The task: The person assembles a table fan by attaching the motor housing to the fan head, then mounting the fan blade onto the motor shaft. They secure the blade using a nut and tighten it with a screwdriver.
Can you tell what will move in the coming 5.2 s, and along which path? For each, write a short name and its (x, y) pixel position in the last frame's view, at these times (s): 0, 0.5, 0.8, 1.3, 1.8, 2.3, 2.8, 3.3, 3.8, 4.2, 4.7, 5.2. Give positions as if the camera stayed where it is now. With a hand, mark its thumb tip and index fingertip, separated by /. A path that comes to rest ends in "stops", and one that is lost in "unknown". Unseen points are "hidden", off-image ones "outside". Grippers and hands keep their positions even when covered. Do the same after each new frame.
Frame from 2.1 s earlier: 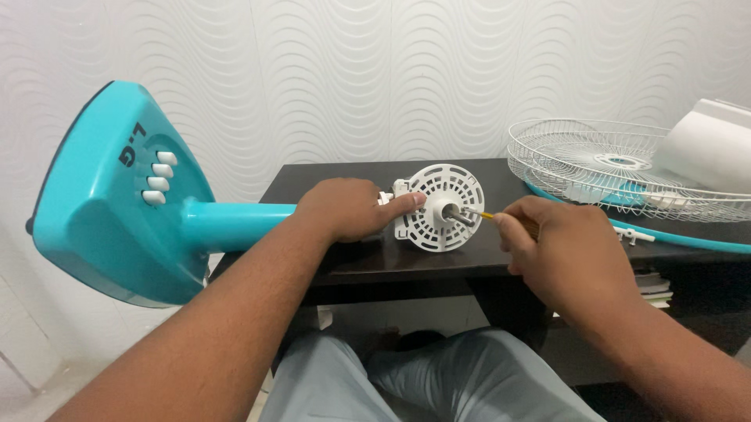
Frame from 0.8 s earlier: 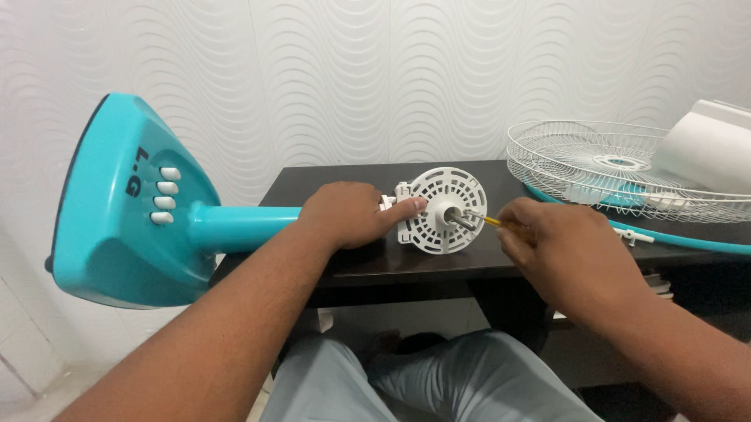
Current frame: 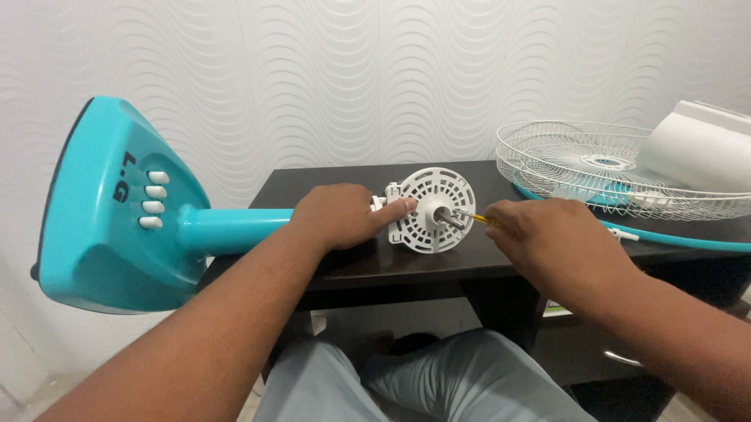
yellow-handled screwdriver: (481, 219) (473, 218) (473, 225) (619, 239) (650, 221) (602, 224) (610, 202) (462, 159) (449, 163) (452, 163) (450, 166) (445, 165)
left hand: (414, 207)/(362, 227) (412, 208)/(361, 229) (414, 206)/(363, 227) (411, 196)/(366, 223) (407, 184)/(365, 208) (408, 186)/(366, 211) (409, 186)/(366, 211) (408, 190)/(368, 211) (411, 196)/(370, 223) stops
right hand: (482, 236)/(489, 220) (479, 219)/(472, 231) (486, 230)/(475, 245) (594, 241)/(601, 276) (632, 243)/(638, 234) (601, 246)/(618, 233) (600, 223)/(623, 224) (460, 183)/(458, 174) (438, 194)/(443, 186) (438, 196)/(444, 192) stops

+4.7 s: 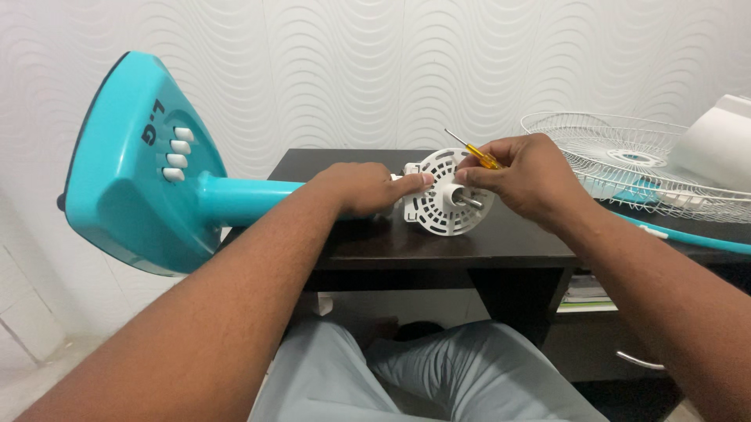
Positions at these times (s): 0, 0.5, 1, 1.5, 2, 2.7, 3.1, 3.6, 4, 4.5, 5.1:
yellow-handled screwdriver: (472, 149) (467, 148) (463, 150) (475, 151) (479, 146) (483, 145) (482, 144) (475, 163) (462, 163) (472, 153) (454, 150)
right hand: (461, 179)/(463, 176) (457, 179)/(469, 175) (454, 177)/(462, 169) (459, 183)/(471, 175) (457, 177)/(462, 161) (456, 181)/(459, 162) (454, 179)/(464, 161) (463, 184)/(468, 165) (456, 183)/(468, 166) (461, 179)/(478, 173) (458, 172)/(478, 174)

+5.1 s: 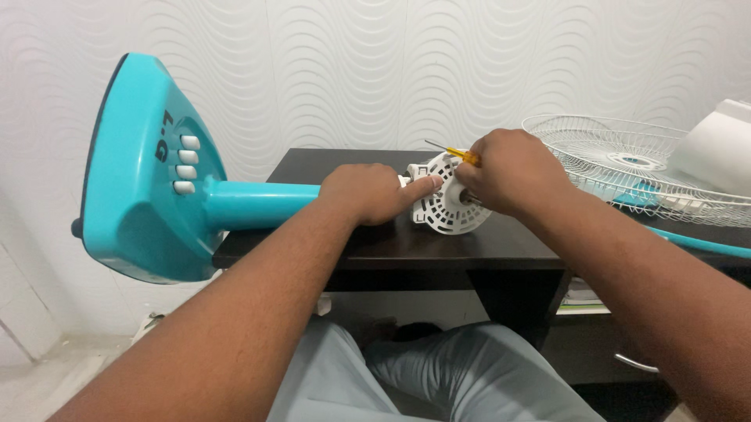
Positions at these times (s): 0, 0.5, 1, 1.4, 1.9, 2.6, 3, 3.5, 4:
yellow-handled screwdriver: (458, 152) (484, 143) (460, 147) (457, 152) stops
right hand: (461, 174)/(481, 177) (480, 164)/(483, 166) (462, 179)/(478, 170) (465, 169)/(484, 173) (459, 178)/(482, 171) stops

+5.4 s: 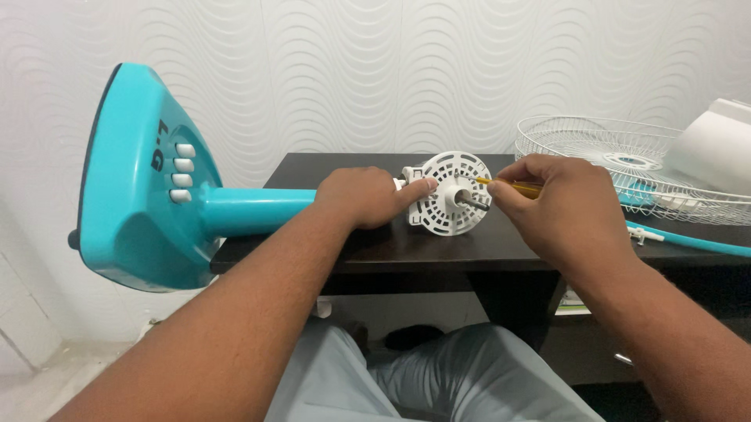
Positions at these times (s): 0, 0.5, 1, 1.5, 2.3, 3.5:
yellow-handled screwdriver: (492, 183) (482, 178) (485, 179) (486, 173) (489, 166) (492, 174)
right hand: (491, 189)/(505, 185) (492, 180)/(510, 183) (495, 186)/(512, 186) (489, 173)/(509, 175) (491, 176)/(521, 146) (502, 173)/(523, 175)

